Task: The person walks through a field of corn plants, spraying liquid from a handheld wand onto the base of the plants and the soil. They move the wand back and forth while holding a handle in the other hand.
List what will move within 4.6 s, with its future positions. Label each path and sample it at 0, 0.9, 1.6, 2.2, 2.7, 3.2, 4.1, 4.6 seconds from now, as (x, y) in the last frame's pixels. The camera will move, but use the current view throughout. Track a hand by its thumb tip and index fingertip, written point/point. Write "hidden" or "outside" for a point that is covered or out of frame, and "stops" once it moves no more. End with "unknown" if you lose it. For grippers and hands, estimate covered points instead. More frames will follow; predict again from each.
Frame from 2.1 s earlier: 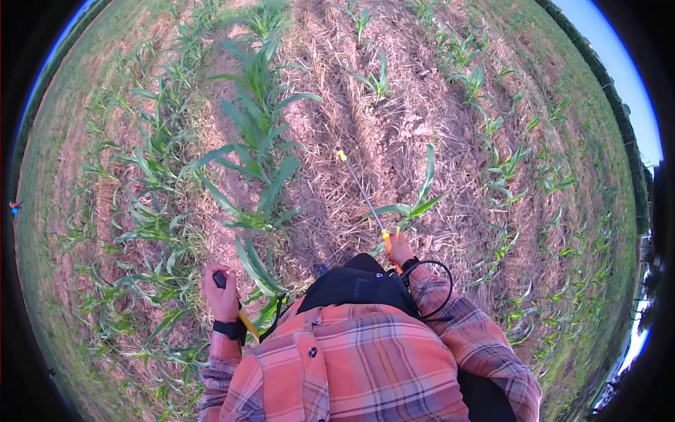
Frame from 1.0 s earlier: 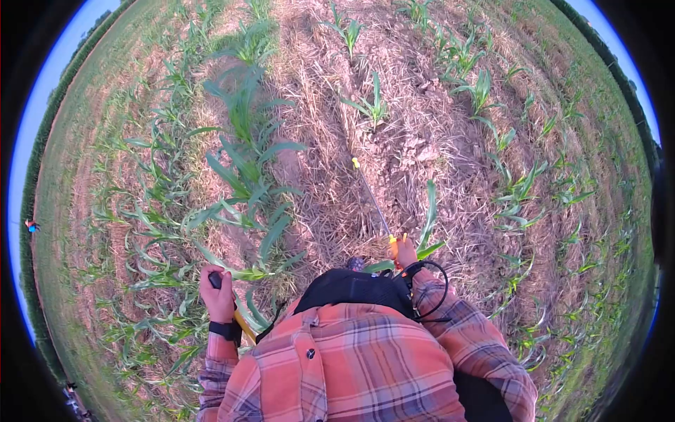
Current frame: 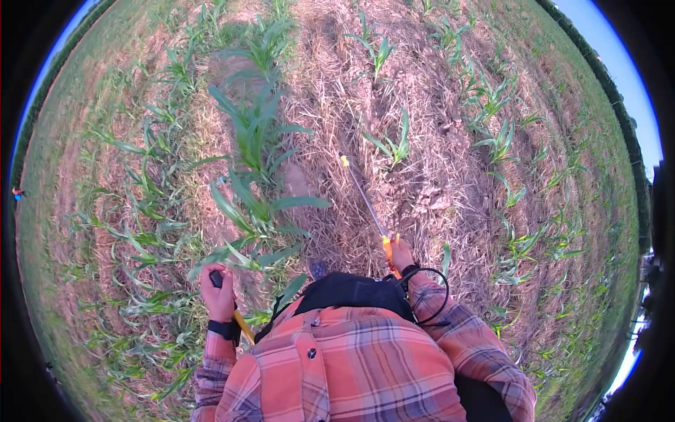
spray wand with orange grip: (370, 209) (410, 143) (370, 104) (330, 89) (351, 66) (366, 55) (320, 32) (328, 22)
yellow pump lever with black grip: (233, 308) (264, 193) (240, 140) (229, 117) (257, 62) (265, 40) (241, 27) (259, 7)
left hand: (229, 272)/(222, 269) (262, 160)/(256, 155) (240, 117)/(234, 114) (229, 101)/(223, 98) (256, 52)/(250, 49) (263, 32)/(259, 30) (243, 22)/(239, 21) (259, 3)/(257, 2)
right hand: (392, 240)/(390, 244) (426, 169)/(421, 175) (391, 125)/(393, 132) (358, 101)/(358, 105) (375, 80)/(375, 85) (385, 68)/(384, 72) (343, 36)/(340, 46) (351, 28)/(347, 36)

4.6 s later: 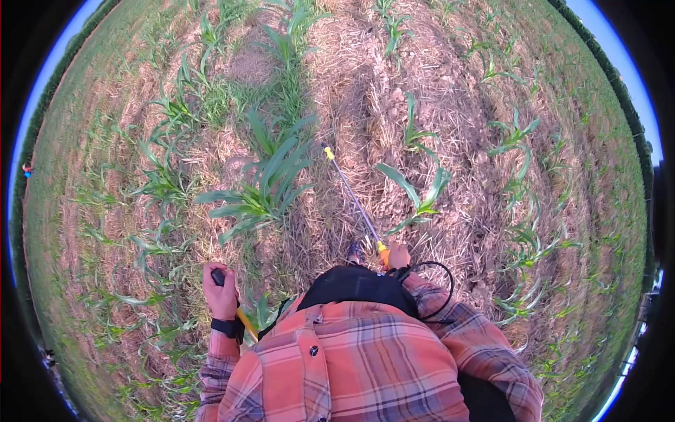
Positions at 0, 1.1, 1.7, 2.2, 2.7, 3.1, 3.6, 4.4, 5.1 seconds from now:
spray wand with orange grip: (360, 206) (390, 142) (381, 108) (393, 82) (395, 67) (378, 49) (355, 37) (369, 22) (368, 13)
yellow pump lever with black grip: (235, 306) (246, 181) (227, 136) (266, 76) (280, 51) (262, 39) (252, 33) outside outside
left hand: (231, 271)/(224, 268) (250, 149)/(244, 146) (233, 113)/(229, 111) (270, 61)/(266, 58) (281, 39)/(277, 36) (265, 29)/(261, 27) (256, 24)/(252, 23) outside outside
right hand: (395, 241)/(388, 253) (412, 183)/(400, 192) (401, 140)/(389, 149) (408, 108)/(401, 112) (410, 93)/(405, 95) (394, 71)/(389, 75) (373, 53)/(370, 57) (389, 34)/(381, 39) (385, 24)/(377, 29)

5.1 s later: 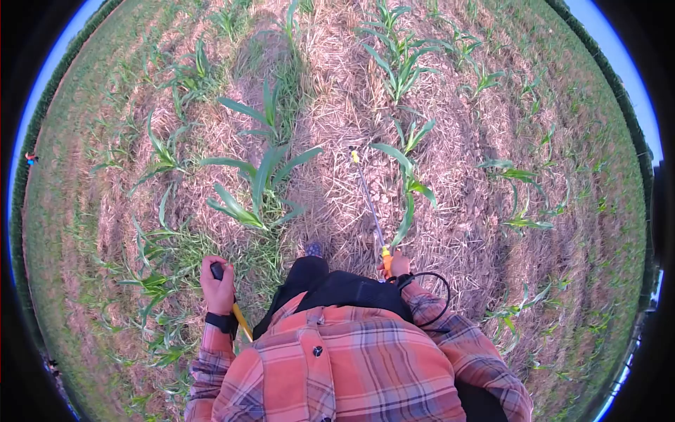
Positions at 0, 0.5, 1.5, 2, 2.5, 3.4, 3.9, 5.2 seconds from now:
spray wand with orange grip: (373, 208) (360, 163) (355, 103) (396, 94) (354, 62) (387, 33) (381, 20) outside
yellow pump lever with black grip: (233, 304) (201, 242) (244, 127) (262, 84) (251, 59) (290, 13) (293, 5) outside
left hand: (229, 265)/(223, 262) (202, 207)/(196, 204) (243, 102)/(239, 99) (266, 69)/(263, 65) (257, 48)/(253, 46) (292, 7)/(290, 5) (295, 1)/outside outside
right hand: (397, 250)/(383, 261) (387, 203)/(372, 217) (377, 128)/(374, 135) (403, 125)/(403, 130) (370, 88)/(371, 89) (394, 49)/(393, 53) (387, 34)/(386, 38) (387, 5)/(386, 9)

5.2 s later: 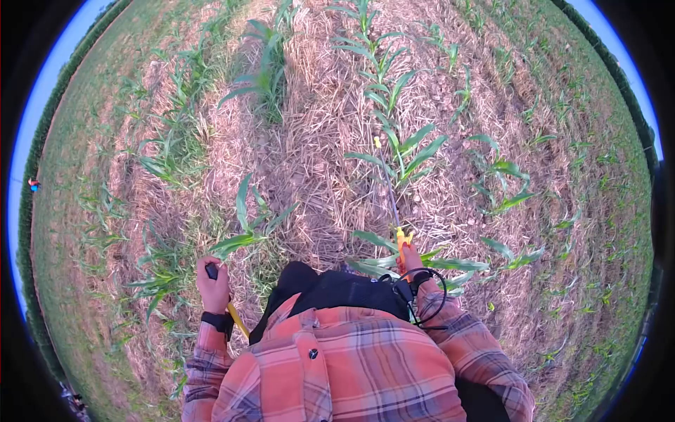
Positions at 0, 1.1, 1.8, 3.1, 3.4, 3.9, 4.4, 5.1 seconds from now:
spray wand with orange grip: (392, 196) (303, 127) (357, 81) (311, 34) (303, 30) (331, 20) (347, 14) (315, 3)
yellow pump lever with black grip: (229, 304) (160, 164) (247, 86) (228, 50) (216, 22) (264, 12) (263, 2) outside
left hand: (223, 267)/(218, 264) (164, 146)/(159, 144) (254, 71)/(252, 69) (232, 43)/(230, 42) (217, 20)/(214, 19) (265, 8)/(263, 6) outside outside
right hand: (404, 242)/(401, 246) (328, 153)/(334, 155) (369, 102)/(371, 107) (328, 41)/(329, 44) (322, 33)/(322, 38) (347, 26)/(347, 30) (359, 20)/(358, 23) (328, 4)/(329, 8)

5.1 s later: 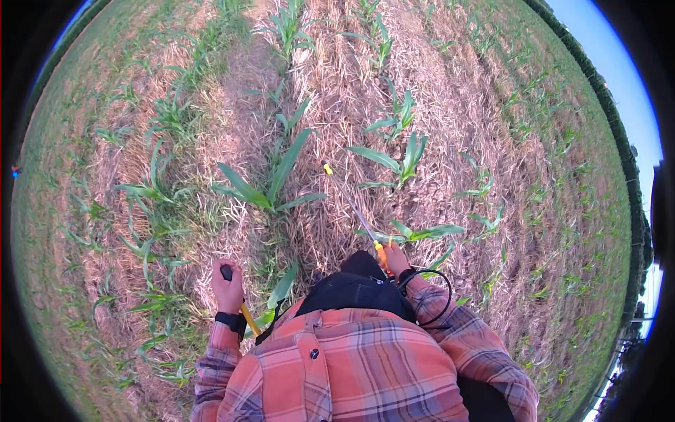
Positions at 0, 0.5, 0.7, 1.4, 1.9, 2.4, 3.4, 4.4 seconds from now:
spray wand with orange grip: (359, 215) (357, 170) (381, 154) (406, 129) (355, 95) (364, 80) (391, 64) (343, 29)
yellow pump lever with black grip: (242, 303) (255, 246) (273, 217) (284, 159) (260, 121) (276, 77) (304, 32) (278, 13)
left hand: (236, 266)/(231, 266) (250, 212)/(245, 210) (269, 184)/(265, 180) (282, 133)/(278, 130) (259, 102)/(254, 99) (273, 64)/(271, 61) (303, 24)/(301, 22) (278, 9)/(276, 6)
right hand: (387, 245)/(384, 245) (384, 198)/(384, 200) (405, 183)/(403, 187) (422, 153)/(420, 159) (379, 114)/(380, 121) (384, 94)/(384, 101) (406, 77)/(406, 83) (361, 36)/(361, 41)

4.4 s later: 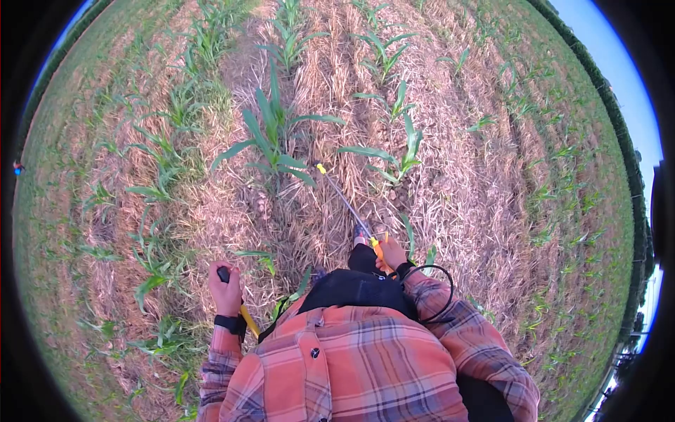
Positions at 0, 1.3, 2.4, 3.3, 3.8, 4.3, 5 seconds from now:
spray wand with orange grip: (353, 212) (389, 123) (392, 83) (366, 43) (336, 29) (375, 16) (396, 18)
yellow pump lever with black grip: (239, 304) (271, 137) (301, 66) (280, 32) (276, 22) outside outside
left hand: (235, 269)/(229, 267) (272, 113)/(268, 111) (297, 53)/(294, 51) (279, 25)/(276, 23) (273, 18)/(271, 16) outside outside
right hand: (381, 241)/(380, 244) (408, 146)/(407, 151) (409, 99)/(410, 105) (383, 55)/(382, 60) (356, 36)/(359, 39) (384, 28)/(392, 29) (396, 26)/(407, 30)

